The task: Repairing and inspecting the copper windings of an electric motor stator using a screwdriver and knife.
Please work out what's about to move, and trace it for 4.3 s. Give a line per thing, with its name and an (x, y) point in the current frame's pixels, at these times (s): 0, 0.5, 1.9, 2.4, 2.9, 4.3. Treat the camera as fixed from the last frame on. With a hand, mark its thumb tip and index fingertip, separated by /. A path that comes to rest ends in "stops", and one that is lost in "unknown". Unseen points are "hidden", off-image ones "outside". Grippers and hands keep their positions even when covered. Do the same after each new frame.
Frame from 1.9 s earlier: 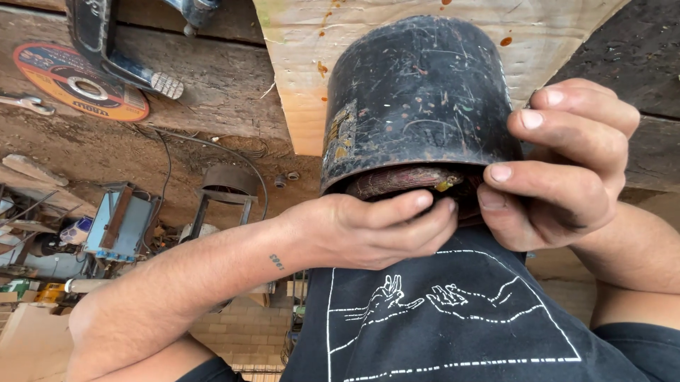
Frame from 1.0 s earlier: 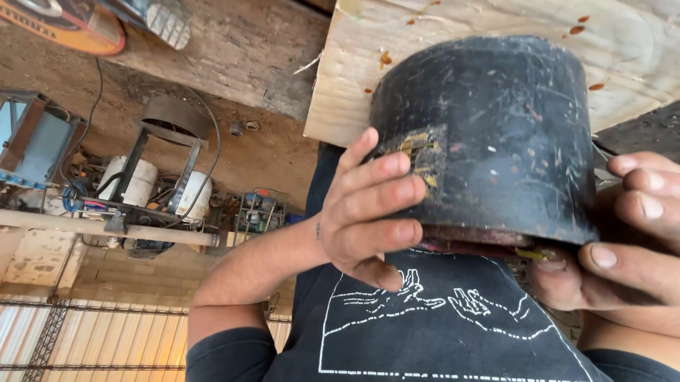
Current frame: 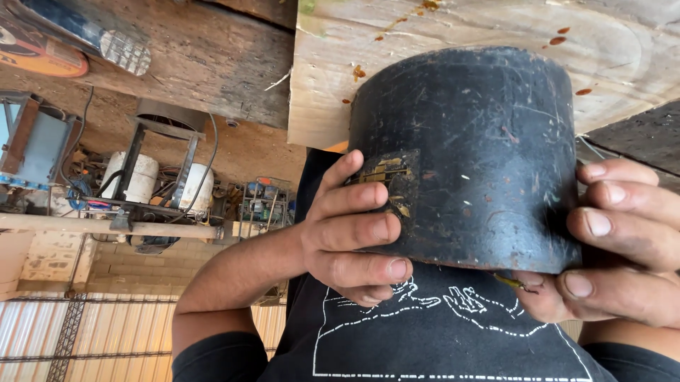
black cylindrical motor stator with copper windings: (465, 161) (461, 202) hidden (468, 329) (480, 315) (447, 309)
blue-handled screwdriver: hidden hidden hidden outside outside (653, 267)
left hand: (383, 295)/(404, 268) (367, 300)/(399, 257) unknown
right hand: (525, 280)/(571, 290) (540, 262)/(589, 267) unknown

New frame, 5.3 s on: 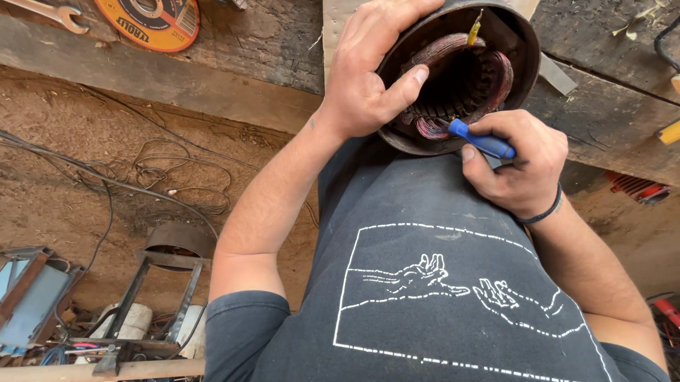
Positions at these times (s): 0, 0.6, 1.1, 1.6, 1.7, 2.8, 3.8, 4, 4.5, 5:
black cylindrical motor stator with copper windings: (457, 74) (457, 74) (456, 76) (456, 81) (457, 80) (467, 63) (463, 67) (455, 67) (444, 67) (443, 66)
blue-handled screwdriver: (476, 138) (470, 138) (462, 136) (501, 137) (517, 141) (555, 122) (497, 129) stops
left hand: (425, 69)/(434, 7) (425, 69)/(435, 8) (425, 71)/(435, 9) (426, 71)/(431, 15) (428, 68)/(442, 27) (470, 111)/(452, 121) (425, 83)/(444, 78) (417, 84)/(440, 81) (413, 87)/(437, 88) (414, 89)/(438, 89)
right hand: (470, 143)/(478, 131) (467, 142)/(465, 130) (455, 139)/(459, 127) (486, 145)/(501, 131) (503, 148)/(522, 134) (557, 134)/(562, 111) (490, 138)/(502, 120) (489, 134)/(503, 118) (478, 139)/(495, 124) (484, 139)/(502, 124)

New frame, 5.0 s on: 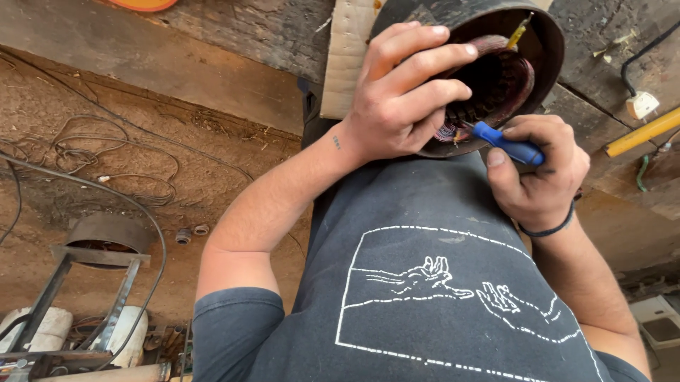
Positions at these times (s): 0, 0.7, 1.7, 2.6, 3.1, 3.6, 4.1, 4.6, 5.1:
black cylindrical motor stator with copper windings: (476, 72) (488, 54) (478, 3) (476, 1) (467, 15) (460, 19) stops
blue-handled screwdriver: (501, 140) (500, 140) (486, 136) (481, 138) (478, 147) (480, 151) (478, 154) (481, 149) (472, 147)
left hand: (444, 92)/(464, 94) (451, 91)/(466, 90) (453, 81)/(467, 82) (449, 76)/(463, 82) (443, 82)/(460, 84) (435, 86)/(457, 86) stops
right hand: (496, 148)/(512, 134) (493, 144)/(509, 134) (484, 156)/(498, 147) (475, 153)/(490, 148) (467, 162)/(485, 157) (470, 163)/(485, 158) (471, 169)/(489, 163) (472, 159)/(490, 156) (459, 160)/(478, 155)

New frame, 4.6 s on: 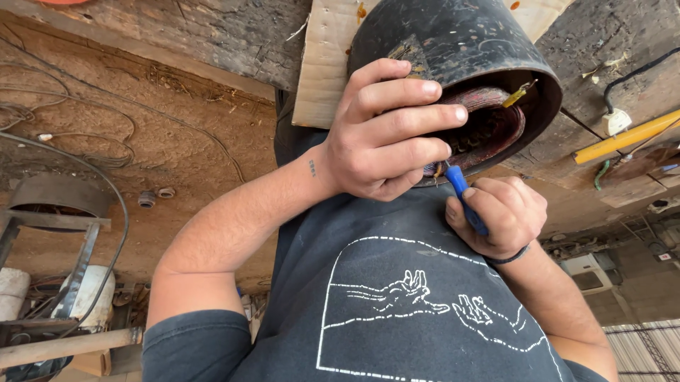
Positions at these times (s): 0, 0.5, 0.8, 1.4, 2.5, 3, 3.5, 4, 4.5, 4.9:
black cylindrical motor stator with copper windings: (455, 83) (456, 87) (456, 84) (456, 85) (444, 78) (442, 81) (435, 81) stops
blue-handled screwdriver: (461, 190) (453, 188) (457, 188) (466, 196) (471, 192) (480, 190) (478, 188) (491, 179) (477, 188) (466, 185)
right hand: (451, 199)/(469, 198) (439, 199)/(458, 198) (443, 192)/(454, 180) (455, 205)/(468, 197) (457, 188)/(472, 181) (465, 184)/(486, 185) (462, 180)/(483, 185) (482, 170)/(508, 171) (462, 189)/(493, 181) (446, 189)/(477, 174)

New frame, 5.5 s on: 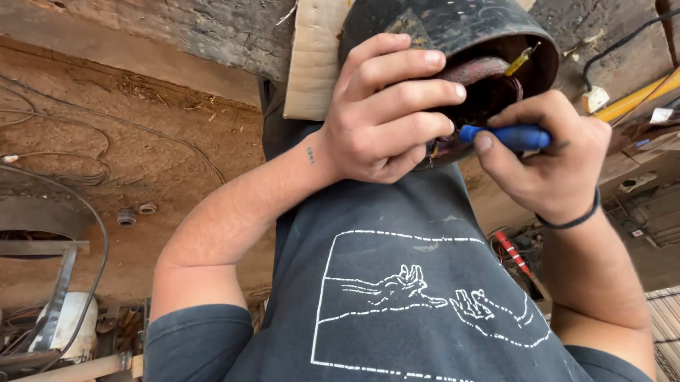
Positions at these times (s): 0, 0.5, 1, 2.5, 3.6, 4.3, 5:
black cylindrical motor stator with copper windings: (452, 62) (464, 87) (517, 129) (423, 63) (489, 131) (479, 115) (506, 141)
blue-handled screwdriver: (497, 136) (484, 146) (487, 164) (549, 165) (531, 98) (564, 33) (613, 88)
left hand: (426, 133)/(446, 126) (430, 141)/(448, 128) (472, 178)/(484, 152) (427, 93)/(422, 84) (462, 102)/(491, 91) (508, 75)/(515, 65) (510, 127)/(537, 113)
right hand: (479, 131)/(502, 123) (467, 136)/(486, 132) (460, 157)/(478, 150) (531, 155)/(546, 147) (516, 103)/(541, 87) (548, 49)/(572, 29) (456, 168)/(474, 157)

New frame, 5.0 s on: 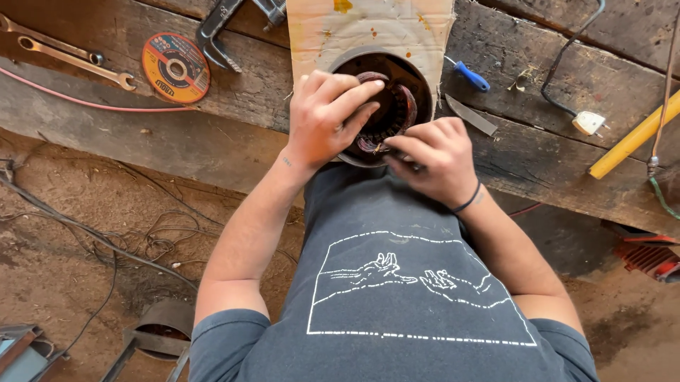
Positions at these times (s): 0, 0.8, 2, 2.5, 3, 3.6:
black cylindrical motor stator with copper windings: (376, 108) (374, 109) (374, 105) (380, 85) (373, 107) (377, 103)
left hand: (375, 100)/(378, 84) (368, 87)/(365, 88) (354, 170)/(331, 90) (366, 153)/(329, 48) (353, 168)/(330, 88) (357, 167)/(334, 83)
right hand: (386, 155)/(390, 141) (379, 138)/(389, 139) (396, 167)/(431, 79) (411, 145)/(438, 47) (398, 164)/(429, 81) (395, 163)/(431, 73)

